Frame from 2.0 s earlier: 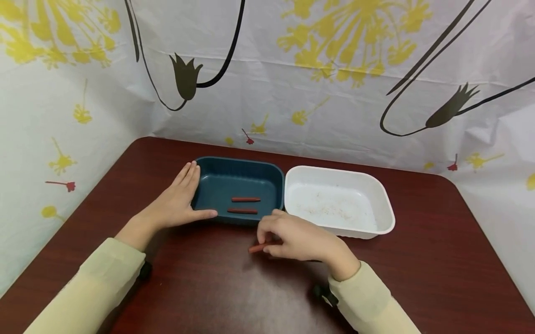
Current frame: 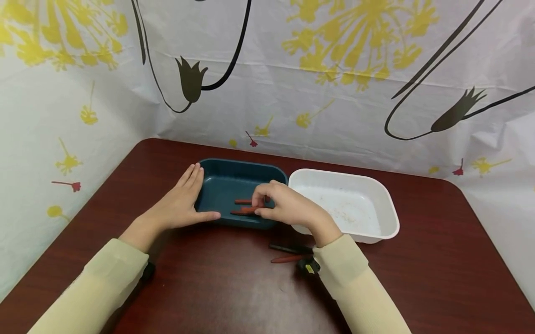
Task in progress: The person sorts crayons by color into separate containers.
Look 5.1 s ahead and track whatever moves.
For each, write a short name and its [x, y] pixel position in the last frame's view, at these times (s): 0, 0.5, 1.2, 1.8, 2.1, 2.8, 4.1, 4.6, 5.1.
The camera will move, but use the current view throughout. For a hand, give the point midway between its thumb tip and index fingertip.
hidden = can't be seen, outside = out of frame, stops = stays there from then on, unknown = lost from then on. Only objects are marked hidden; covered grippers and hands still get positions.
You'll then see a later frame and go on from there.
right hand: [260, 211] [258, 203] [256, 198] [262, 197] [267, 196] [284, 198] [301, 214] [301, 222] [303, 227]

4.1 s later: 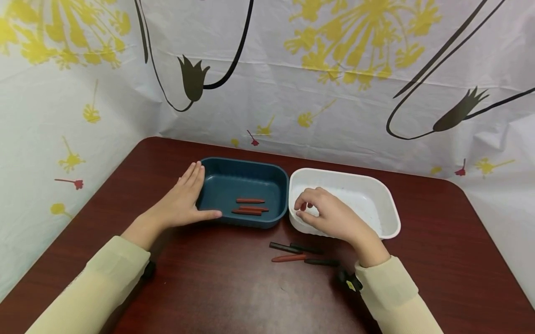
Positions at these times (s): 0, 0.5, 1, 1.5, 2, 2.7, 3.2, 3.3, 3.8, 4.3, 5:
red crayon: [288, 258] [288, 258] [288, 258] [288, 258] [288, 258] [288, 258] [287, 259] [287, 258] [286, 263] [286, 265] [277, 265]
right hand: [302, 213] [303, 221] [305, 226] [304, 233] [295, 245] [285, 261] [286, 265] [287, 265] [292, 268] [294, 267] [285, 265]

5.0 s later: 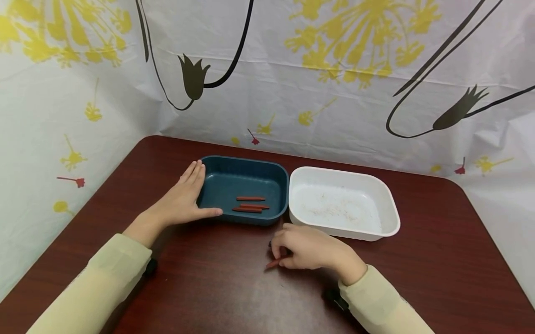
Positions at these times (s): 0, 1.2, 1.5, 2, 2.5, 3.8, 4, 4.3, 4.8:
red crayon: [277, 263] [261, 255] [259, 253] [257, 248] [255, 241] [252, 201] [251, 198] [251, 194] [251, 192]
right hand: [285, 263] [266, 258] [264, 255] [261, 250] [261, 243] [258, 205] [256, 201] [256, 197] [255, 194]

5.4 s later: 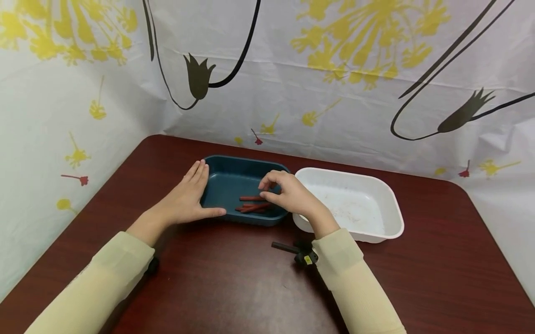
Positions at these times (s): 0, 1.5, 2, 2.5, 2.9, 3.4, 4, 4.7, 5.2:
right hand: [265, 193] [299, 204] [321, 219] [352, 223] [374, 215] [389, 212] [390, 216] [389, 217] unknown

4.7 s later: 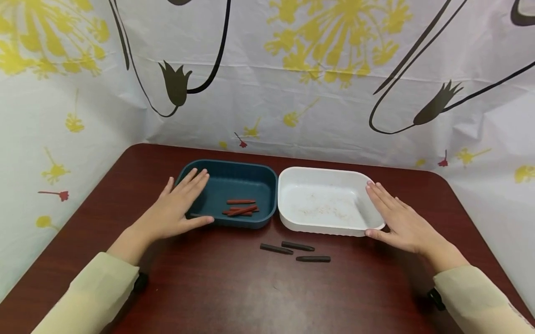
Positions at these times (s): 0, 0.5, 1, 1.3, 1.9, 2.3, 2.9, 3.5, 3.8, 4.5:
left hand: [216, 197] [237, 209] [253, 225] [260, 229] [274, 240] [288, 251] [285, 251] [282, 254] [280, 256] [277, 257]

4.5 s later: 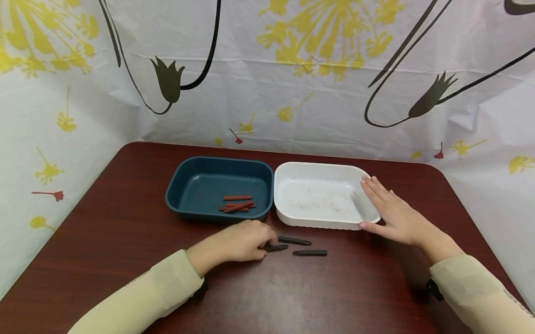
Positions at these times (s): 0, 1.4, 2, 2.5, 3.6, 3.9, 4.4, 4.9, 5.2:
black crayon: [273, 248] [283, 240] [288, 226] [292, 214] [298, 191] [301, 187] [295, 203] stops
left hand: [274, 252] [282, 243] [287, 229] [291, 218] [298, 195] [302, 191] [303, 190] [302, 192] [301, 195]

